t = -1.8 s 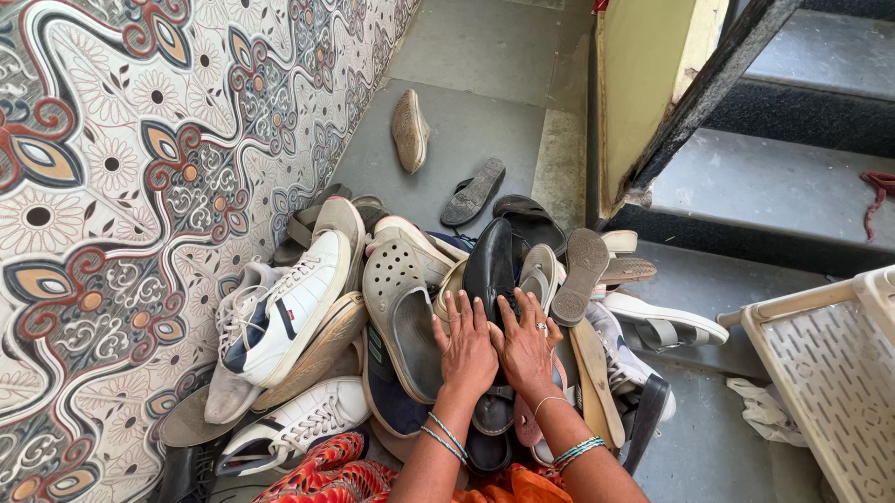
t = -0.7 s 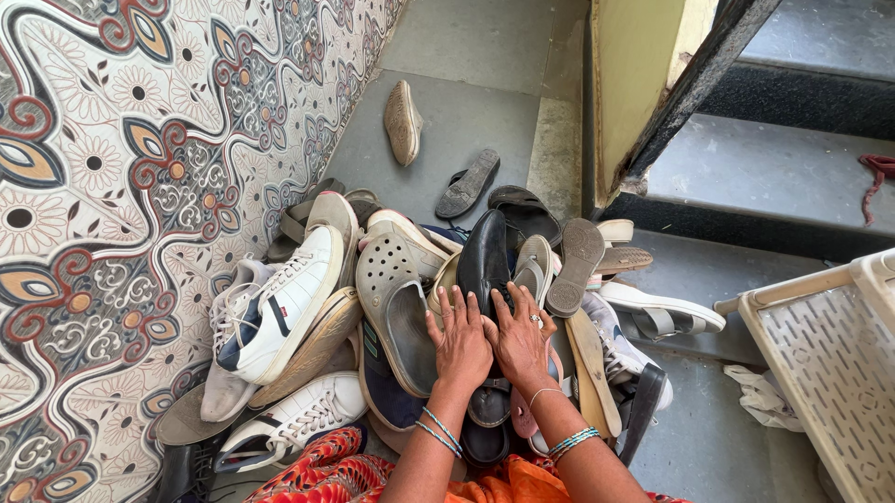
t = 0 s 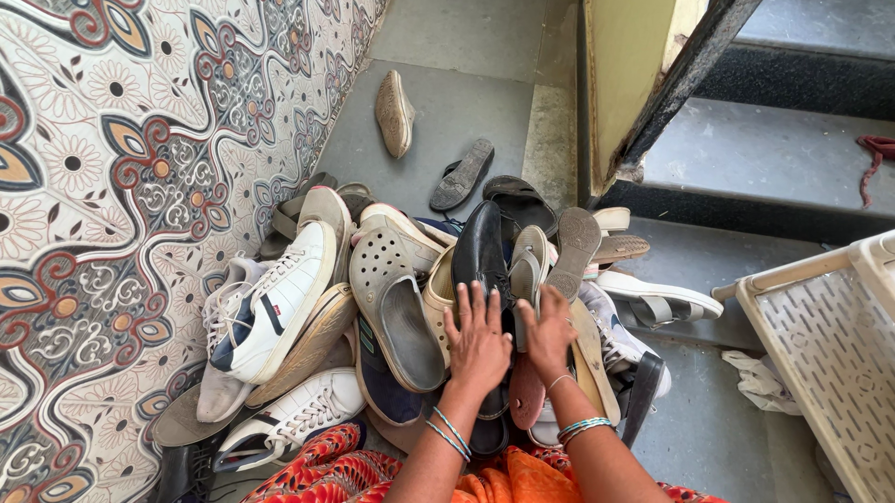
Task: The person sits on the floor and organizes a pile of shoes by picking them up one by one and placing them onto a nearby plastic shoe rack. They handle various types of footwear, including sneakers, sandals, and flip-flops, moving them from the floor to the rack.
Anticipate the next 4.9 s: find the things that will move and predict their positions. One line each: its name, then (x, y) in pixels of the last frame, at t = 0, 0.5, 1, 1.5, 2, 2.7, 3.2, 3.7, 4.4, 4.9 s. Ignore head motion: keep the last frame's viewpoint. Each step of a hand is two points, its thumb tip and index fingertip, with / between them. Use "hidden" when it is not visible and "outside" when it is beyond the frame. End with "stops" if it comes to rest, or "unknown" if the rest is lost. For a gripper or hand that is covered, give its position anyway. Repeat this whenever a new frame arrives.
black leather dress shoe: (480, 254) (480, 254) (477, 271) (548, 244) (866, 268) outside outside hidden hidden hidden
black two-strap sandal: (492, 398) (492, 398) (492, 398) (492, 398) (492, 398) (492, 398) (492, 398) (492, 398) (492, 398) (480, 342)
left hand: (508, 335)/(492, 290) (512, 340)/(496, 288) (478, 321)/(436, 298) (540, 287)/(539, 274) (768, 327)/(747, 285) (858, 389)/(828, 325) (618, 343)/(605, 308) (512, 360)/(506, 350) (444, 394)/(443, 391) (498, 363)/(476, 346)
right hand: (521, 302)/(543, 284) (511, 311)/(527, 289) (509, 309)/(514, 280) (580, 288)/(577, 251) (742, 399)/(811, 359) outside outside (659, 332)/(671, 305) (572, 362)/(564, 343) (575, 371)/(566, 349)

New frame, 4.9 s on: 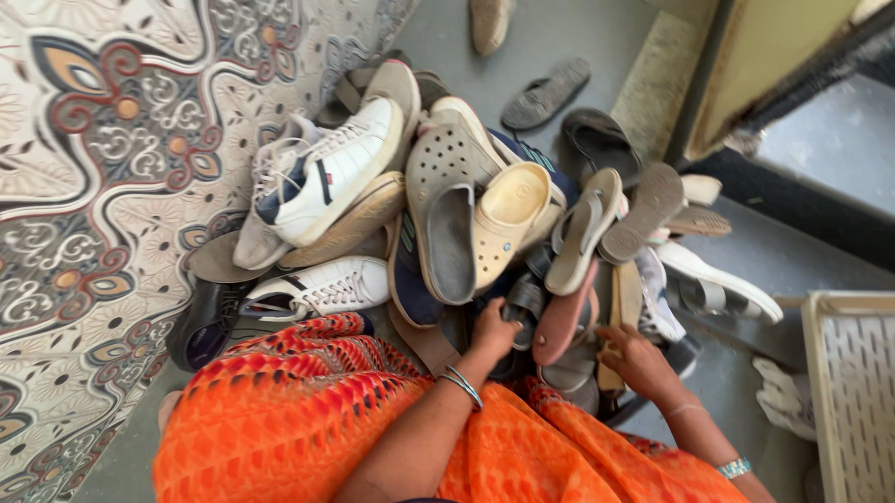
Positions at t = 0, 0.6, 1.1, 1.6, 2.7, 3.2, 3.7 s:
black leather dress shoe: (207, 321) (207, 321) (207, 321) (236, 332) (152, 410) (477, 186) outside
black two-strap sandal: (526, 300) (557, 290) (546, 313) (536, 301) (525, 308) (553, 298) (553, 298)
left hand: (520, 321)/(502, 298) (564, 286)/(545, 264) (580, 73)/(564, 66) (296, 325)/(293, 337) (148, 427)/(162, 419) (400, 217)/(405, 221) (860, 270)/(874, 272)
right hand: (601, 356)/(599, 333) (629, 333)/(621, 307) (549, 292)/(543, 265) (466, 336)/(455, 313) (511, 364)/(493, 332) (593, 373)/(580, 325) (788, 384)/(876, 332)

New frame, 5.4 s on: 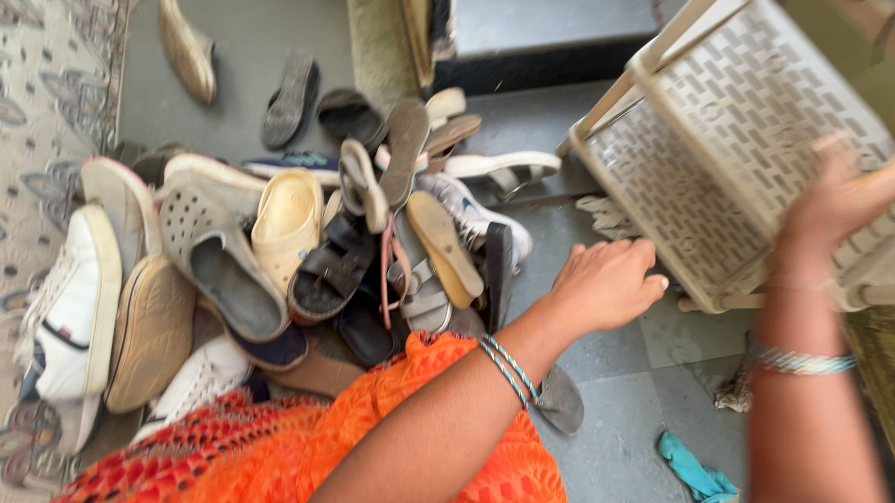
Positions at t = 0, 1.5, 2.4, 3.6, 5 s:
dark navy wedge sandal: (498, 275) (533, 283) (552, 285) stops
grey wedge sandal with tan sole: (445, 247) (445, 247) (496, 278) (535, 250) (746, 259)
left hand: (660, 276)/(641, 263) (590, 332)/(582, 313) (619, 314)/(604, 295) (521, 255)/(509, 234) (462, 252)/(466, 240)

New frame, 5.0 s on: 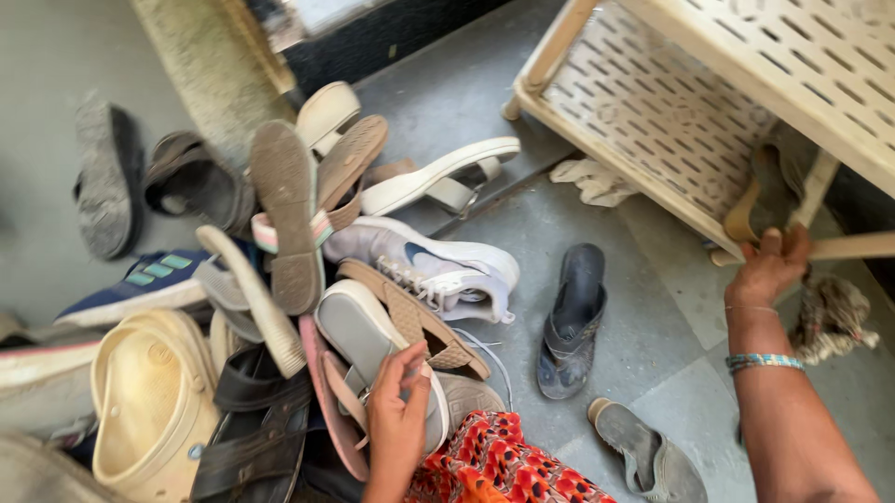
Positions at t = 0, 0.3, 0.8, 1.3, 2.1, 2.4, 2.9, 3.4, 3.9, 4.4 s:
grey wedge sandal with tan sole: (772, 186) hidden hidden hidden (569, 217) stops
mint green flip-flop with brown sole: (288, 215) (288, 215) (288, 215) (304, 234) (481, 221) (504, 230) (509, 213) (709, 165) (694, 154) (652, 149)
white flip-flop with grey straps: (249, 299) (249, 299) (216, 309) (270, 317) (448, 313) (447, 308) (463, 304) (452, 317) (454, 319) (463, 316)
left hand: (424, 371)/(421, 346) (321, 393)/(307, 369) (239, 388)/(182, 380) (292, 423)/(267, 392) (417, 428)/(420, 395) (408, 405)/(393, 368) (438, 359)/(414, 340) (425, 359)/(418, 347) stops
right hand: (771, 228)/(799, 221) (622, 276)/(643, 264) (328, 318)/(327, 292) (309, 300)/(315, 293) (493, 342)/(496, 302) (510, 329)/(519, 297) (510, 296)/(530, 252) (671, 204)/(706, 180) (652, 211)/(699, 176) (622, 199)/(670, 165)

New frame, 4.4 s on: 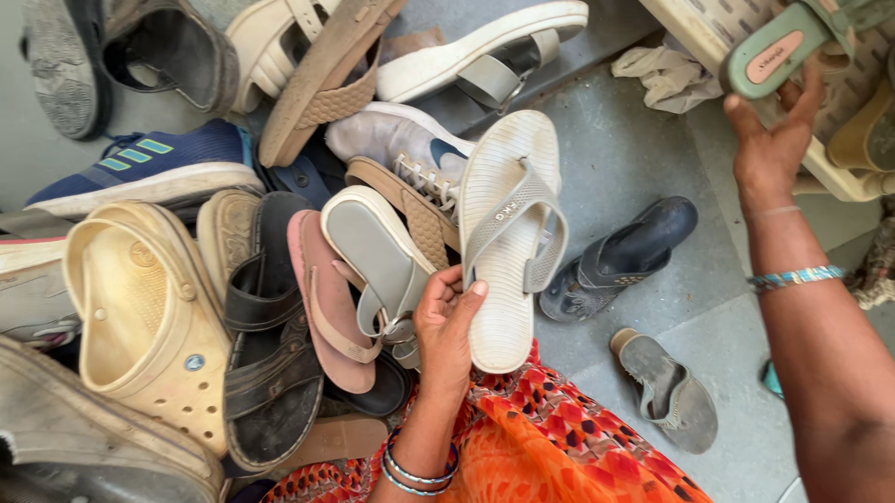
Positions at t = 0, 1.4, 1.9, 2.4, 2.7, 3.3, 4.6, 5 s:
mint green flip-flop with brown sole: (793, 42) (745, 36) stops
white flip-flop with grey straps: (510, 238) (713, 37) hidden hidden hidden hidden hidden outside
white flip-flop with grey straps: (499, 323) (499, 323) (499, 323) (499, 323) (499, 323) hidden (514, 264) (642, 231)
grey buckle sandal with white sole: (380, 268) (380, 268) (380, 268) (380, 268) (382, 288) (254, 274) (179, 182) (179, 182)
tan woven cross-strap sandal: (410, 210) (410, 210) (410, 210) (410, 210) (410, 210) (443, 241) (457, 99) (457, 99)
pink flip-flop: (331, 300) (331, 300) (331, 300) (331, 300) (331, 300) hidden (338, 279) (349, 279)
left hand: (482, 285)/(474, 269) (509, 289)/(512, 270) (483, 289)/(488, 271) (285, 311)/(289, 292) (400, 337)/(381, 308) (285, 363)/(270, 342) (355, 357)/(354, 354) (371, 359)/(367, 328)
right hand: (733, 109)/(813, 67) (684, 92)/(694, 76) (651, 9)/outside unknown

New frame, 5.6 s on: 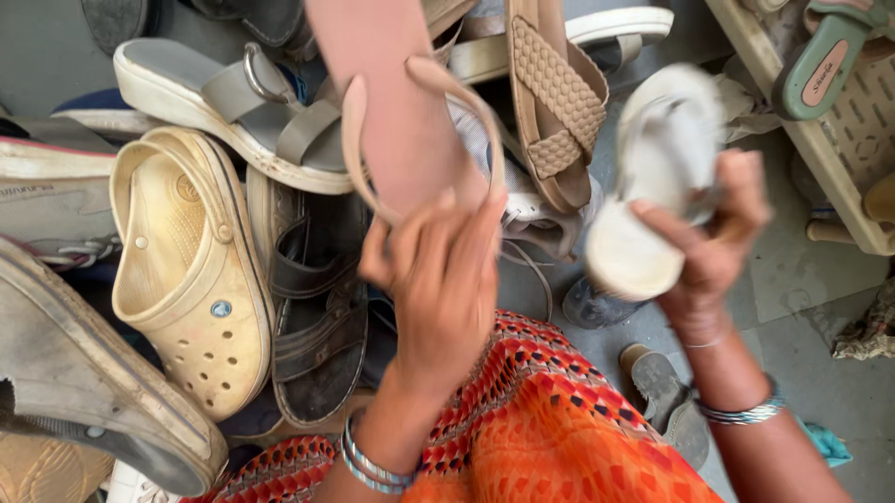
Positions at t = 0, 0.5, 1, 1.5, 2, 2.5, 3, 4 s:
grey wedge sandal with tan sole: (666, 402) (666, 402) (666, 402) (666, 402) (666, 402) (666, 402) (666, 402) (659, 356)
mint green flip-flop with brown sole: (828, 56) (828, 56) (828, 56) (888, 26) outside stops
white flip-flop with grey straps: (654, 182) (571, 193) (675, 195) (643, 193) (632, 190) (871, 128) (818, 36) hidden
pink flip-flop: (399, 105) (440, 72) stops
left hand: (493, 248)/(491, 195) (560, 260)/(545, 235) (608, 285)/(597, 232) (591, 283)/(581, 247) (590, 276)/(580, 243) (639, 276)/(632, 242) (548, 265)/(554, 250) (593, 349)/(597, 332)
right hand: (623, 222)/(632, 213) (609, 259)/(642, 223) (613, 285)/(608, 263) (827, 68)/outside (789, 131)/(872, 107) (751, 222)/(754, 204) (848, 24)/(835, 32) (634, 374)/(670, 327)

